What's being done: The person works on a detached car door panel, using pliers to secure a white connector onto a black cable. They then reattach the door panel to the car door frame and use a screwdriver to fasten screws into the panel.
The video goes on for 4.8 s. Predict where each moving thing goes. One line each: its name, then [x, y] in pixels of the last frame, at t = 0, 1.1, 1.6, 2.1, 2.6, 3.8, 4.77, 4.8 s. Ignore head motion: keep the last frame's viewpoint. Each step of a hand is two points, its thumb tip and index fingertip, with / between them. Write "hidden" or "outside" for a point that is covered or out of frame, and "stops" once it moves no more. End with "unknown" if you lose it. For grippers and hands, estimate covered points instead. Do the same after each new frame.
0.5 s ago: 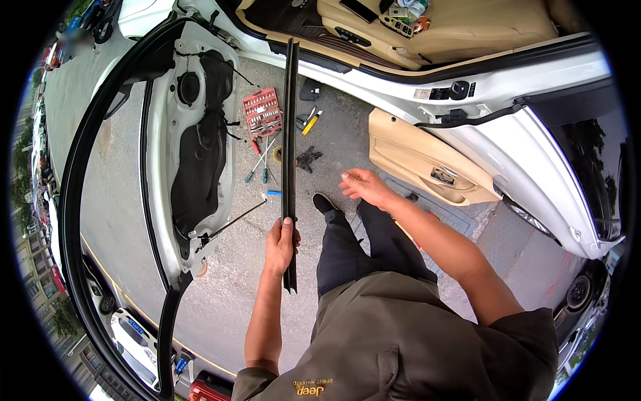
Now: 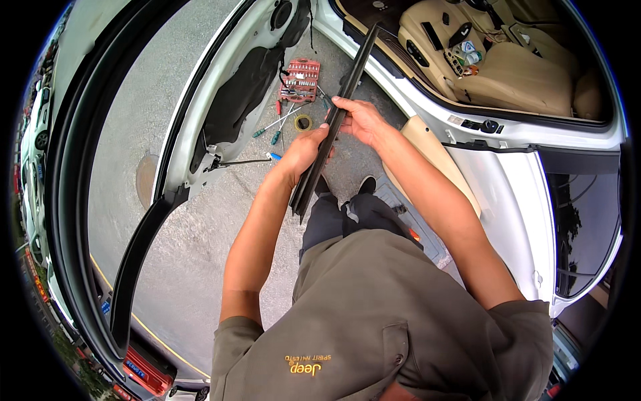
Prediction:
long black window trim strip: [338, 115] [248, 86] [285, 74] [289, 81] [298, 75] [266, 66] [213, 85] [213, 84]
left hand: [325, 125]/[332, 144] [209, 198]/[202, 192] [274, 184]/[259, 177] [274, 142]/[269, 140] [278, 158]/[274, 154] [223, 161]/[212, 158] [192, 132]/[184, 131] [191, 128]/[183, 127]
right hand: [335, 98]/[333, 104] [237, 94]/[235, 101] [281, 102]/[271, 100] [293, 115]/[281, 109] [285, 111]/[268, 105] [256, 75]/[251, 82] [227, 42]/[225, 60] [227, 41]/[225, 58]

